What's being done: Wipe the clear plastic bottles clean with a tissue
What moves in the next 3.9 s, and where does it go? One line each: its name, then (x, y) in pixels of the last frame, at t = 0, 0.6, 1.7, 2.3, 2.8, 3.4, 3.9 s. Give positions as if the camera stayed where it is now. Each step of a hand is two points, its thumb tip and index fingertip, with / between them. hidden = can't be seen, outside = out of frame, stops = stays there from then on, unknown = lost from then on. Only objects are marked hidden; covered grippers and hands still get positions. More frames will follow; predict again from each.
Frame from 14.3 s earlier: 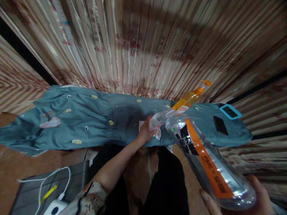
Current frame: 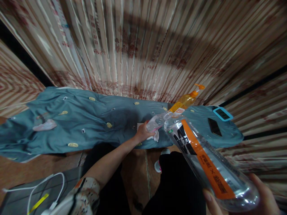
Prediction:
left hand: (154, 134)/(152, 123) (154, 134)/(152, 123) (154, 134)/(152, 123) (154, 134)/(152, 122) (155, 134)/(151, 122) (155, 134)/(149, 115) (157, 132)/(152, 114)
right hand: (199, 184)/(259, 181) (200, 184)/(259, 181) (200, 183)/(262, 180) (198, 182)/(257, 178) (197, 182)/(257, 178) (198, 182)/(255, 176) (196, 183)/(255, 177)

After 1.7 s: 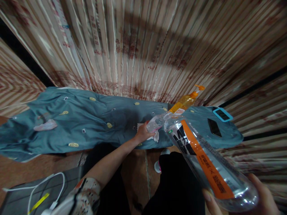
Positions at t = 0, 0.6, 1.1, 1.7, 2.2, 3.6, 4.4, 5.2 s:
large clear bottle with orange and silver label: (206, 164) (206, 163) (206, 163) (204, 162) (203, 161) (201, 163) (204, 158) (202, 151)
left hand: (154, 135)/(152, 123) (154, 134)/(152, 122) (155, 134)/(152, 122) (155, 135)/(149, 115) (157, 132)/(153, 114) (154, 133)/(151, 118) (155, 131)/(152, 121) (155, 132)/(152, 122)
right hand: (199, 183)/(261, 181) (197, 183)/(255, 179) (197, 183)/(256, 179) (197, 182)/(254, 177) (196, 184)/(254, 178) (194, 188)/(249, 182) (206, 182)/(244, 168) (213, 173)/(228, 159)

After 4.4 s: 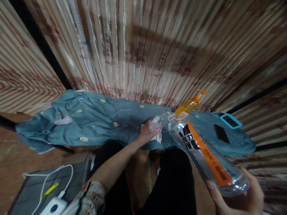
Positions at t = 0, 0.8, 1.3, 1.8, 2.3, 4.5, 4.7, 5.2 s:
large clear bottle with orange and silver label: (204, 155) (204, 152) (207, 150) (209, 149) (210, 147) (207, 151) stops
right hand: (205, 177)/(245, 167) (214, 171)/(233, 161) (218, 170)/(239, 155) (218, 169)/(242, 152) (220, 168)/(245, 150) (209, 172)/(251, 158) (209, 171)/(249, 158) (211, 170)/(247, 157)

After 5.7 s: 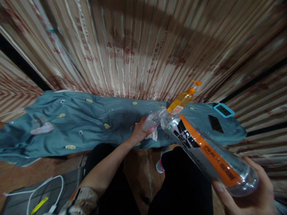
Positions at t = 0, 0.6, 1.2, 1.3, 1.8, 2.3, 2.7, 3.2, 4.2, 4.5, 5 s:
right hand: (209, 176)/(247, 158) (211, 174)/(251, 158) (212, 176)/(253, 160) (212, 176)/(253, 160) (212, 177)/(253, 160) (212, 177)/(254, 160) (214, 179)/(252, 162) (211, 177)/(249, 160) (205, 178)/(251, 162) (207, 182)/(256, 166) (205, 181)/(256, 166)

